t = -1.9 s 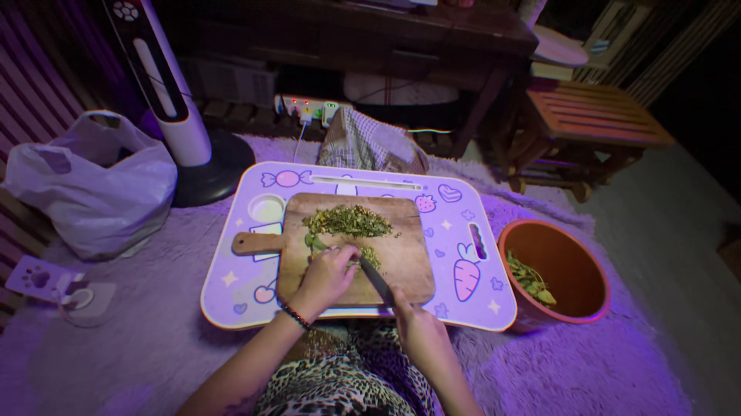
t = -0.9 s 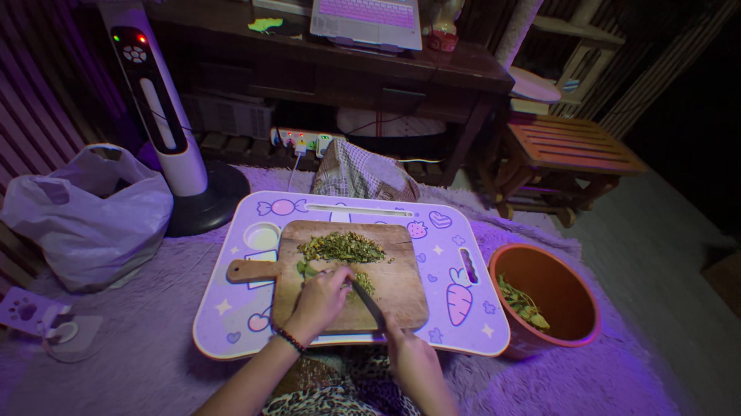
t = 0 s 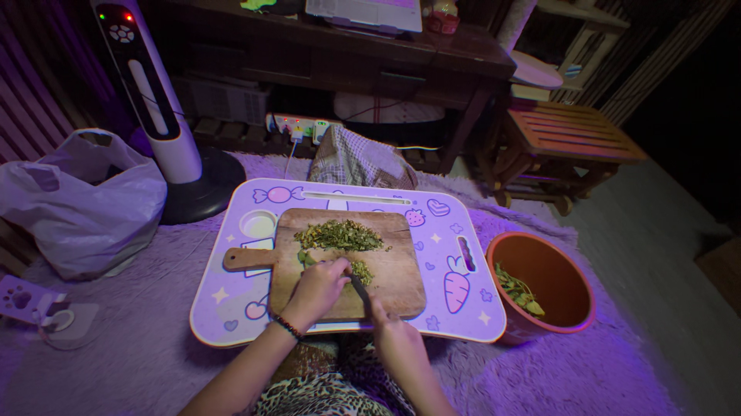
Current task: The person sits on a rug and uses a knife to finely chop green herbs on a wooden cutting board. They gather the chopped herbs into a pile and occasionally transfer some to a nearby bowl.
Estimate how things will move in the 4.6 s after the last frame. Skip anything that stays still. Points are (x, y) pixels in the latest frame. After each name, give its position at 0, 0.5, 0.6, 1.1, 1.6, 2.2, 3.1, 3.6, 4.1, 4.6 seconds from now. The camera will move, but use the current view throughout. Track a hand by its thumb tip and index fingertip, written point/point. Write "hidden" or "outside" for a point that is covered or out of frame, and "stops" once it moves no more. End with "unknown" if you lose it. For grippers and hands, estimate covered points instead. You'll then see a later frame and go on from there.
bunch of green herbs: (322, 263) (319, 264) (316, 265) (316, 267) (311, 272) (309, 274) (316, 268) (319, 265) stops
left hand: (348, 279)/(345, 272) (343, 279)/(343, 266) (345, 281)/(343, 277) (343, 281)/(349, 273) (342, 284)/(347, 272) (342, 296)/(342, 289) (333, 289)/(341, 286) (340, 291)/(343, 289) (352, 288)/(355, 281) (348, 287)/(350, 284)

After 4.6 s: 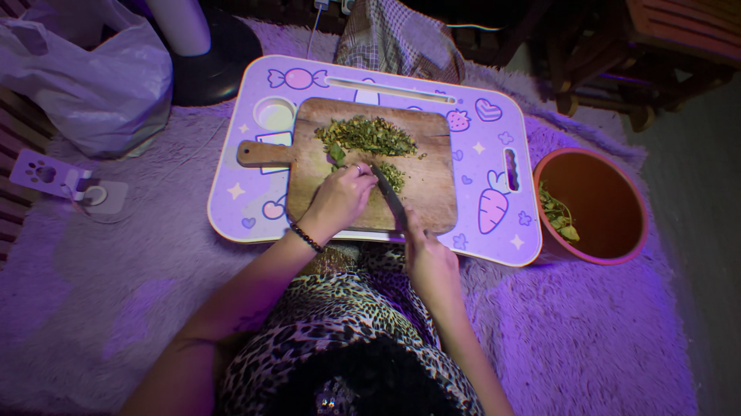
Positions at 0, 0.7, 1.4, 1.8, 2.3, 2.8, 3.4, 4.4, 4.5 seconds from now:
black kitchen knife: (393, 201) (393, 203) (379, 195) (392, 200) (377, 192) (396, 197) (386, 199) stops
bunch of green herbs: (343, 161) (343, 160) (337, 160) (334, 161) (334, 158) (367, 173) stops
left hand: (371, 187)/(374, 183) (361, 185)/(372, 181) (363, 182)/(366, 182) (359, 188)/(368, 182) (359, 182)/(365, 181) (354, 188)/(367, 182) (367, 190)/(371, 186) (361, 186)/(369, 184) (361, 187)/(369, 185)
right hand: (411, 239)/(411, 207) (419, 241)/(413, 212) (401, 243)/(395, 201) (414, 240)/(414, 209) (400, 242)/(396, 200) (419, 241)/(418, 208) (405, 239)/(404, 203) (406, 245)/(404, 205) (401, 242)/(400, 200)

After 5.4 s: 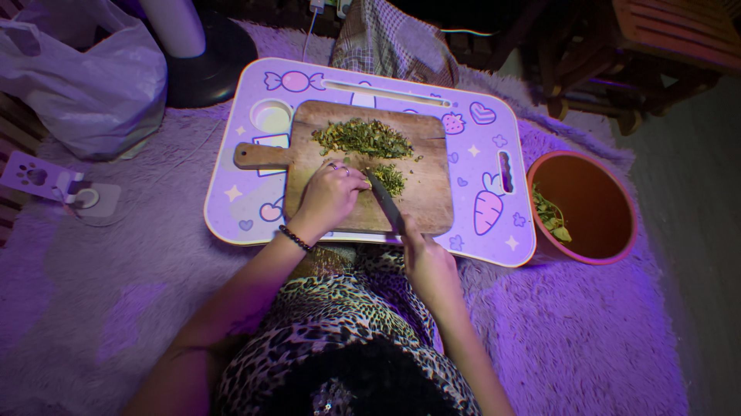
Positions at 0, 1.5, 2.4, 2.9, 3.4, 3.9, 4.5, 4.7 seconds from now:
right hand: (406, 241)/(407, 214) (404, 248)/(402, 214) (406, 243)/(405, 213) (393, 237)/(393, 204) (402, 233)/(403, 211) (398, 235)/(396, 202) (403, 232)/(406, 208) (406, 237)/(405, 205)

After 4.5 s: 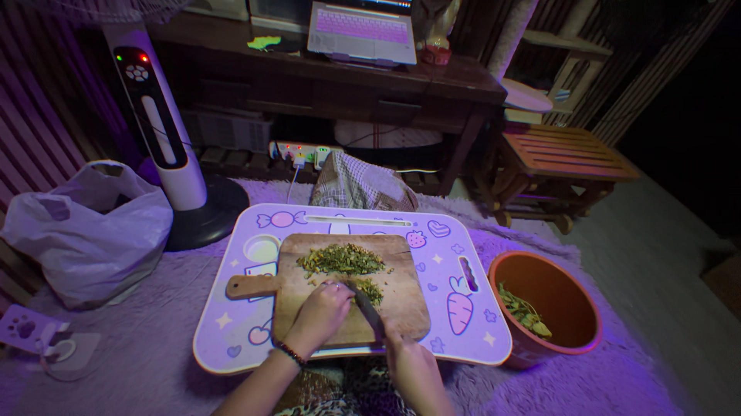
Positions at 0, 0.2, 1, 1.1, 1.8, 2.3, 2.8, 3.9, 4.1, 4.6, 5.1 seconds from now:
right hand: (390, 345)/(390, 321) (394, 350)/(389, 318) (396, 343)/(393, 318) (396, 342)/(391, 320) (402, 345)/(397, 320) (388, 347)/(378, 311) (394, 346)/(390, 317) (387, 354)/(378, 315) (392, 349)/(386, 320) (389, 355)/(381, 315) (393, 348)/(389, 325)

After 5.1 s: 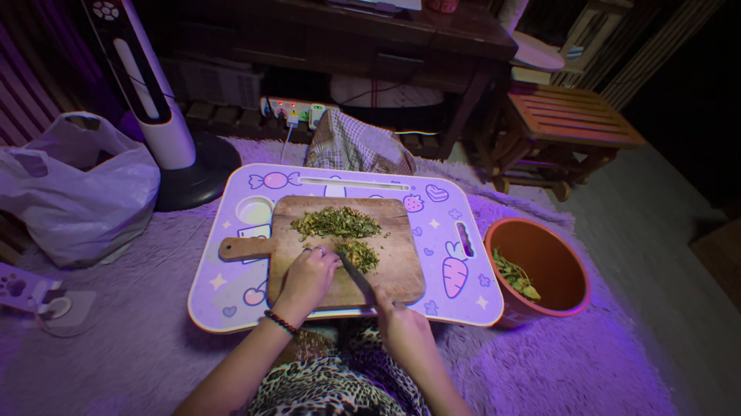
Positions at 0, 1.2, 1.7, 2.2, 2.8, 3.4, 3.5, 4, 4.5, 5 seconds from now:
right hand: (385, 313)/(381, 290) (383, 312)/(382, 286) (375, 311)/(367, 276) (382, 309)/(379, 282) (380, 312)/(372, 279) (381, 311)/(375, 279) (380, 309)/(376, 278) (374, 311)/(367, 282) (375, 318)/(366, 282) (383, 309)/(380, 284)

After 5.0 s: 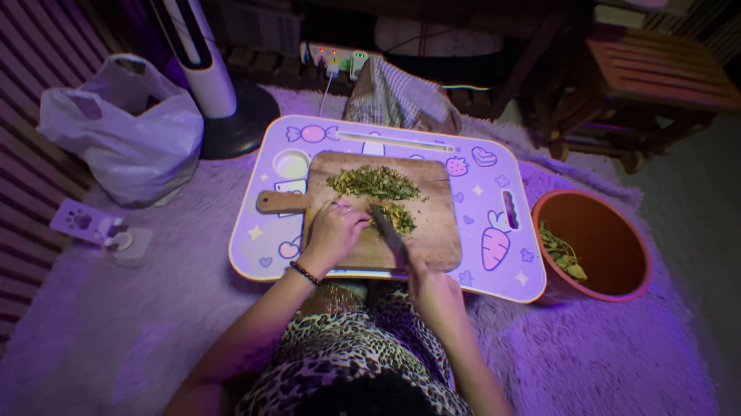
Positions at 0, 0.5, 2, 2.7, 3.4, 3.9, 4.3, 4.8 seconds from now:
black kitchen knife: (393, 239) (389, 240) (384, 240) (378, 237) (370, 232) (385, 241) (406, 231) (402, 241)
bunch of green herbs: (370, 217) (368, 219) (363, 220) (361, 220) (359, 220) (361, 219) (380, 223) (386, 221)
left hand: (366, 224)/(366, 221) (369, 227)/(368, 225) (364, 225)/(361, 222) (361, 227)/(361, 225) (360, 226)/(356, 222) (358, 221)/(358, 219) (384, 238)/(380, 216) (383, 232)/(384, 221)
right hand: (412, 270)/(410, 245) (411, 274)/(409, 246) (404, 272)/(403, 245) (399, 274)/(394, 243) (396, 276)/(388, 238) (406, 272)/(403, 243) (424, 268)/(423, 241) (421, 274)/(419, 246)

